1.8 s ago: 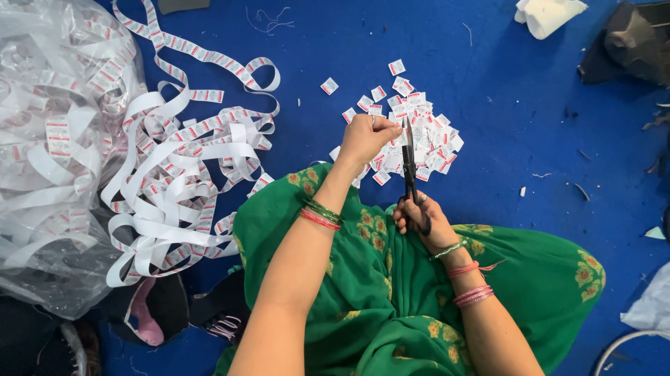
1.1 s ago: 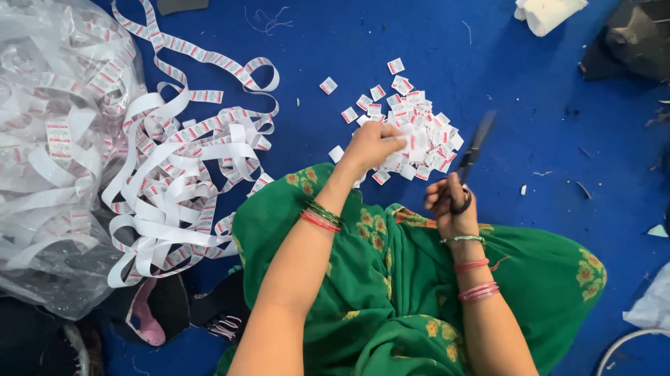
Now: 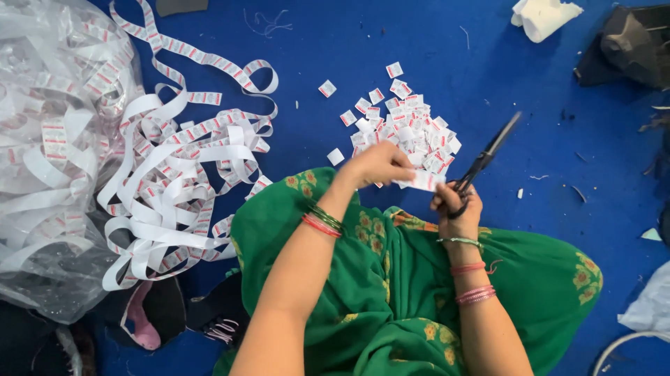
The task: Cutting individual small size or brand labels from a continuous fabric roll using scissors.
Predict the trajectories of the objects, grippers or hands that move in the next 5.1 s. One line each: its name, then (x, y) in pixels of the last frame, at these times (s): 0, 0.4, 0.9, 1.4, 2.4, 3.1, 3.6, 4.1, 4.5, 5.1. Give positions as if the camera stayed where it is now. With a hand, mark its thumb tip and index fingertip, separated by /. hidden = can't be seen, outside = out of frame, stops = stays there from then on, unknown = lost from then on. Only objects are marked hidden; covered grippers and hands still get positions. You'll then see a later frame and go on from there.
black scissors: (478, 165) (415, 173) (408, 174) (463, 164) (455, 161) (410, 172) (407, 174) (471, 160) (408, 172) (412, 170)
white printed label ribbon: (421, 181) (401, 130) (398, 136) (405, 148) (406, 189) (402, 137) (398, 135) (415, 180) (397, 129) (398, 138)
left hand: (413, 178)/(413, 175) (393, 128)/(392, 125) (393, 135)/(394, 134) (407, 156)/(408, 154) (414, 177)/(415, 177) (396, 134)/(398, 128) (394, 133)/(395, 128) (407, 175)/(410, 172) (390, 125)/(388, 124) (394, 134)/(391, 132)
right hand: (438, 186)/(444, 186) (427, 190)/(407, 202) (407, 201)/(402, 208) (445, 178)/(439, 184) (425, 187)/(428, 191) (413, 193)/(399, 203) (405, 199)/(400, 205) (433, 184)/(439, 188) (421, 190)/(403, 201) (403, 197)/(404, 203)

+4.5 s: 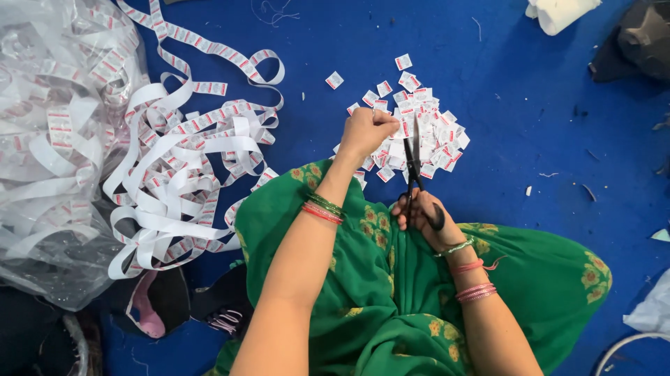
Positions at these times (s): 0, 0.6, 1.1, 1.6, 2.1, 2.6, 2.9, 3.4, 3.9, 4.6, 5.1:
black scissors: (414, 172) (417, 171) (439, 167) (407, 173) (476, 159) (412, 173) (413, 171) (475, 159) (412, 171) (469, 158) (412, 174)
white printed label ribbon: (403, 128) (404, 138) (401, 132) (398, 134) (423, 181) (403, 129) (404, 132) (421, 181) (404, 130) (417, 185) (403, 125)
left hand: (396, 125)/(395, 124) (400, 134)/(397, 132) (399, 135)/(399, 133) (397, 130)/(394, 125) (415, 177)/(415, 175) (395, 124)/(396, 120) (396, 129)/(400, 123) (413, 178)/(413, 176) (399, 126)/(398, 124) (422, 177)/(421, 174) (397, 121)/(396, 118)
right hand: (426, 190)/(408, 201) (407, 197)/(408, 203) (444, 181)/(430, 188) (406, 200)/(401, 207) (436, 186)/(444, 186) (420, 191)/(402, 202) (413, 194)/(404, 204) (435, 185)/(443, 187) (417, 192)/(402, 201) (435, 184)/(438, 187) (423, 190)/(402, 203)

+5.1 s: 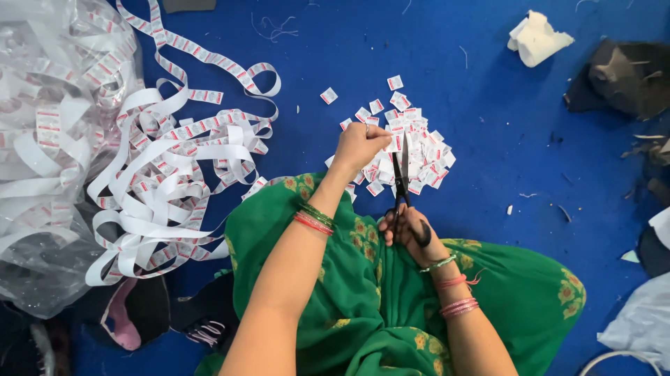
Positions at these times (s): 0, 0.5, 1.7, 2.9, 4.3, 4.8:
black scissors: (402, 190) (403, 188) (403, 185) (427, 178) (473, 175) (402, 189)
white printed label ribbon: (395, 143) (393, 143) (395, 138) (392, 133) (417, 185) (387, 127)
left hand: (390, 139)/(389, 136) (393, 139)/(392, 136) (391, 135)/(390, 131) (390, 129)/(389, 126) (404, 180)/(400, 177) (378, 124)/(377, 124)
right hand: (412, 206)/(391, 217) (399, 212)/(398, 219) (410, 203)/(394, 211) (427, 193)/(412, 203) (435, 191)/(440, 191) (409, 201)/(390, 212)

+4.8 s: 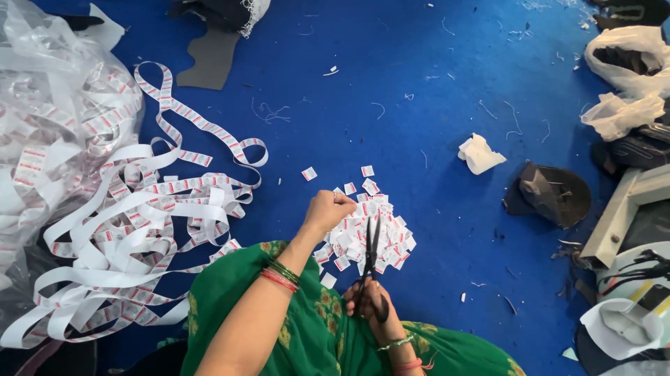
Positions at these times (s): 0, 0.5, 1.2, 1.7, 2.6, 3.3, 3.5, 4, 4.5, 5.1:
black scissors: (370, 266) (365, 264) (418, 260) (374, 267) (369, 259) (416, 260) (395, 252) (378, 252) (385, 256) (383, 256)
white printed label ribbon: (360, 211) (360, 221) (374, 277) (361, 211) (365, 218) (370, 267) (362, 227) (363, 220) (366, 218) (358, 203)
left hand: (354, 207)/(352, 207) (359, 218)/(359, 217) (370, 268)/(372, 267) (356, 205)/(354, 204) (359, 213)/(366, 211) (363, 257)/(358, 256) (359, 229)/(358, 227) (364, 217)/(363, 218) (367, 215)/(366, 213) (358, 199)/(357, 198)
right hand: (377, 278)/(358, 288) (361, 285)/(355, 291) (389, 274)/(389, 275) (383, 280)/(364, 288) (361, 282)/(359, 288) (387, 272)/(390, 274) (384, 265)/(378, 272) (372, 265)/(366, 273) (376, 270)/(370, 280) (382, 271)/(367, 282)

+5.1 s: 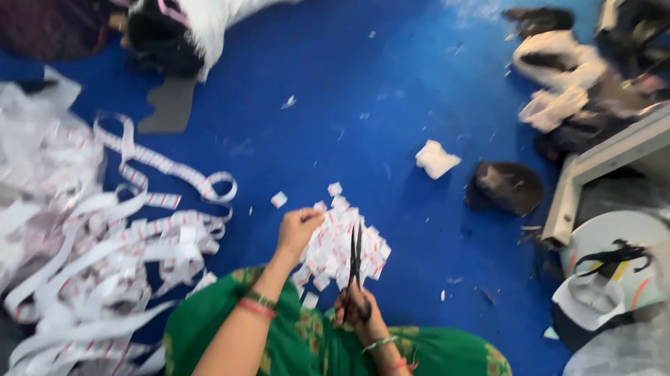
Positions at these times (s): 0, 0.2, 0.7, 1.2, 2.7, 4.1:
black scissors: (355, 269) (342, 275) (341, 272) (384, 263) (402, 264) (352, 270)
white printed label ribbon: (323, 221) (324, 222) (332, 234) (343, 285) (361, 289) (327, 227)
left hand: (322, 218)/(322, 217) (322, 217)/(322, 215) (330, 230)/(329, 228) (349, 273)/(348, 275) (357, 282)/(355, 283) (326, 222)/(326, 221)
right hand: (356, 285)/(342, 298) (348, 290)/(334, 301) (338, 293)/(334, 299) (362, 282)/(364, 284) (374, 280)/(379, 279) (361, 281)/(342, 294)

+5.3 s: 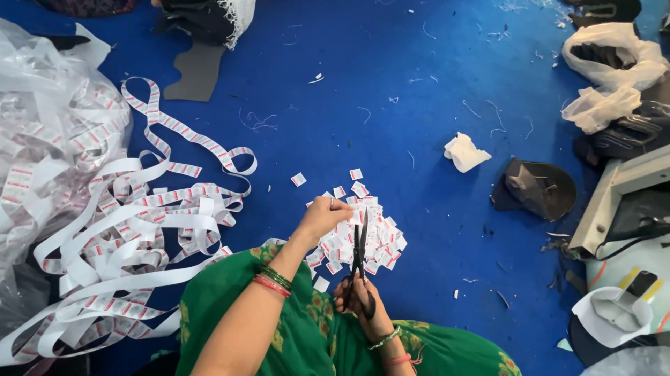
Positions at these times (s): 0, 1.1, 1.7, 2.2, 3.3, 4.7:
black scissors: (358, 261) (418, 263) (374, 262) (371, 261) (372, 260) (418, 253)
white printed label ribbon: (354, 217) (360, 249) (355, 220) (353, 223) (355, 216) (358, 237)
left hand: (351, 213)/(352, 212) (358, 249)/(358, 246) (352, 218)/(352, 217) (352, 219)/(351, 219) (354, 212)/(352, 215) (362, 240)/(358, 240)
right hand: (359, 278)/(346, 286) (392, 274)/(390, 276) (373, 275)/(360, 284) (367, 275)/(358, 284) (373, 274)/(355, 287) (394, 265)/(391, 269)

